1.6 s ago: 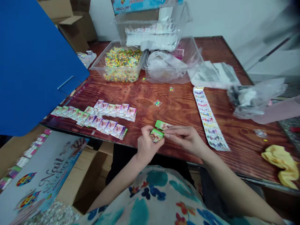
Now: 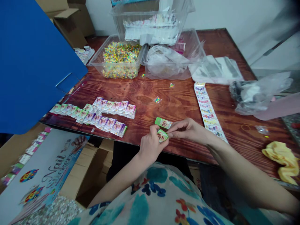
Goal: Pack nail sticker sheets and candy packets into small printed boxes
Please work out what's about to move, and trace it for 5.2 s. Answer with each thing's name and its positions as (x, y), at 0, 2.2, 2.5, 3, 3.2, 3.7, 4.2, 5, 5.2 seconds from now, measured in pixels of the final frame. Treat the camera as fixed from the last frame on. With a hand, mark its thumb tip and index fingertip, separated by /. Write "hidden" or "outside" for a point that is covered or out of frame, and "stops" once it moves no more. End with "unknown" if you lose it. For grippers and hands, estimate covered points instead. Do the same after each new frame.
small green printed box: (162, 136) (151, 58) (158, 36) (158, 47) (157, 51) (152, 26) (154, 27) (150, 13) (148, 10)
stack of pink flat boxes: (180, 47) (180, 47) (180, 47) (178, 47) (173, 51) (178, 47) (200, 63) (185, 99) (185, 99)
crumpled clear plastic bag: (165, 60) (168, 39) (174, 22) (173, 36) (172, 41) (167, 32) (167, 32) (167, 32) (161, 36)
clear plastic bin of sticker sheets: (151, 24) (151, 24) (151, 24) (151, 24) (151, 24) (148, 21) (148, 21) (147, 20) (143, 21)
left hand: (166, 138)/(158, 128) (159, 61)/(156, 62) (168, 39)/(162, 42) unknown
right hand: (169, 136)/(165, 135) (168, 40)/(167, 43) (160, 38)/(157, 42) (179, 48)/(181, 42) (173, 55)/(175, 41) (177, 56)/(175, 47) (196, 65)/(192, 49) (170, 43)/(171, 43) (159, 58)/(161, 50)

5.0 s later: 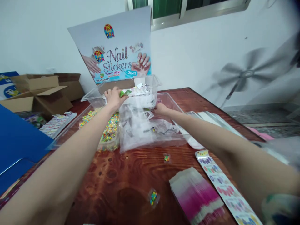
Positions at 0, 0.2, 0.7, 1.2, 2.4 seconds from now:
stack of purple flat boxes: hidden hidden (140, 115) (138, 116) (187, 150)
crumpled clear plastic bag: (141, 127) (136, 125) (129, 133) (131, 134) (131, 134)
right hand: (151, 110)/(151, 109) (142, 124)/(143, 115) (139, 127)/(143, 124) (144, 123)/(142, 115) (188, 163)/(189, 136)

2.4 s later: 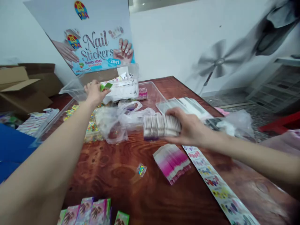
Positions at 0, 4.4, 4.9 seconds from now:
stack of purple flat boxes: (162, 126) (155, 139) (155, 139)
right hand: (162, 136)/(163, 116) (143, 103)/(141, 94) (133, 103)/(135, 94)

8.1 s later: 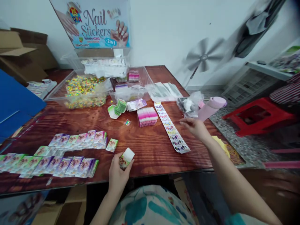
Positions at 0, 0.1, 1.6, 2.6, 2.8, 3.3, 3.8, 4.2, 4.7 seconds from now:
small green printed box: (125, 159) (129, 158) (122, 154) stops
nail sticker sheet: (170, 128) (170, 128) (165, 141) (145, 156) (146, 155) (133, 155) (124, 159) (126, 155) (137, 146)
small packet of colorful candy: (127, 122) (127, 122) (127, 122) (127, 122) (127, 122) (128, 123) (129, 132) (125, 155) (137, 146)
left hand: (131, 160)/(124, 155) (133, 158)/(127, 153) (161, 148)/(155, 135) (146, 152)/(144, 151) (142, 149)/(139, 151) (129, 152)/(123, 149) (119, 159)/(113, 156) (121, 155)/(117, 153) (126, 156)/(123, 152)
right hand: (181, 122)/(179, 122) (176, 121)/(172, 120) (170, 132)/(168, 133) (146, 157)/(141, 148) (149, 153)/(142, 150) (131, 129)/(126, 129) (126, 134)/(126, 135) (127, 155)/(121, 158) (133, 146)/(134, 144)

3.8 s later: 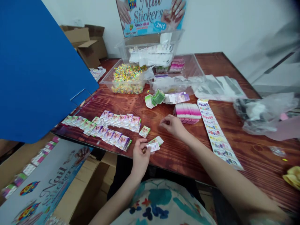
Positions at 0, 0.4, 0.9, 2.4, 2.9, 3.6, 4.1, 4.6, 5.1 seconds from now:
small green printed box: (157, 141) (157, 141) (157, 143) (163, 148) (163, 150) (166, 153) (164, 151) (161, 151) (165, 153)
nail sticker sheet: (153, 147) (156, 144) (167, 140) (166, 142) (179, 147) (169, 149) hidden hidden hidden
small packet of colorful candy: (161, 124) (156, 144) (168, 139) hidden (184, 147) hidden hidden hidden hidden
left hand: (153, 146)/(147, 141) (156, 143)/(151, 139) (159, 146)/(156, 141) (164, 151)/(163, 141) (165, 155)/(159, 145) (167, 157)/(163, 146) (167, 154)/(162, 144) (167, 154)/(160, 145) (159, 148)/(161, 148)
right hand: (161, 125)/(160, 126) (162, 145)/(155, 146) (168, 138)/(168, 136) (168, 143)/(167, 142) (191, 148)/(193, 145) (175, 149)/(166, 146) (171, 149)/(162, 137) (168, 149)/(166, 133) (165, 147)/(163, 146)

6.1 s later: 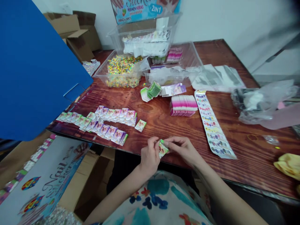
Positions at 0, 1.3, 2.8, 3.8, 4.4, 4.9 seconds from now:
small green printed box: (163, 149) (142, 123) (140, 125) stops
stack of purple flat boxes: (173, 90) (173, 90) (175, 87) (176, 85) stops
stack of green flat boxes: (151, 91) (151, 91) (151, 91) (153, 89) (148, 91) (145, 92)
left hand: (156, 143)/(157, 138) (143, 130)/(140, 126) (142, 130)/(138, 124) (157, 96)/(147, 83) (155, 95)/(143, 85) (148, 100)/(140, 85)
right hand: (165, 144)/(160, 144) (143, 122)/(140, 118) (184, 92)/(182, 90) (152, 88)/(156, 82) (151, 89)/(154, 84) (146, 95)/(151, 92)

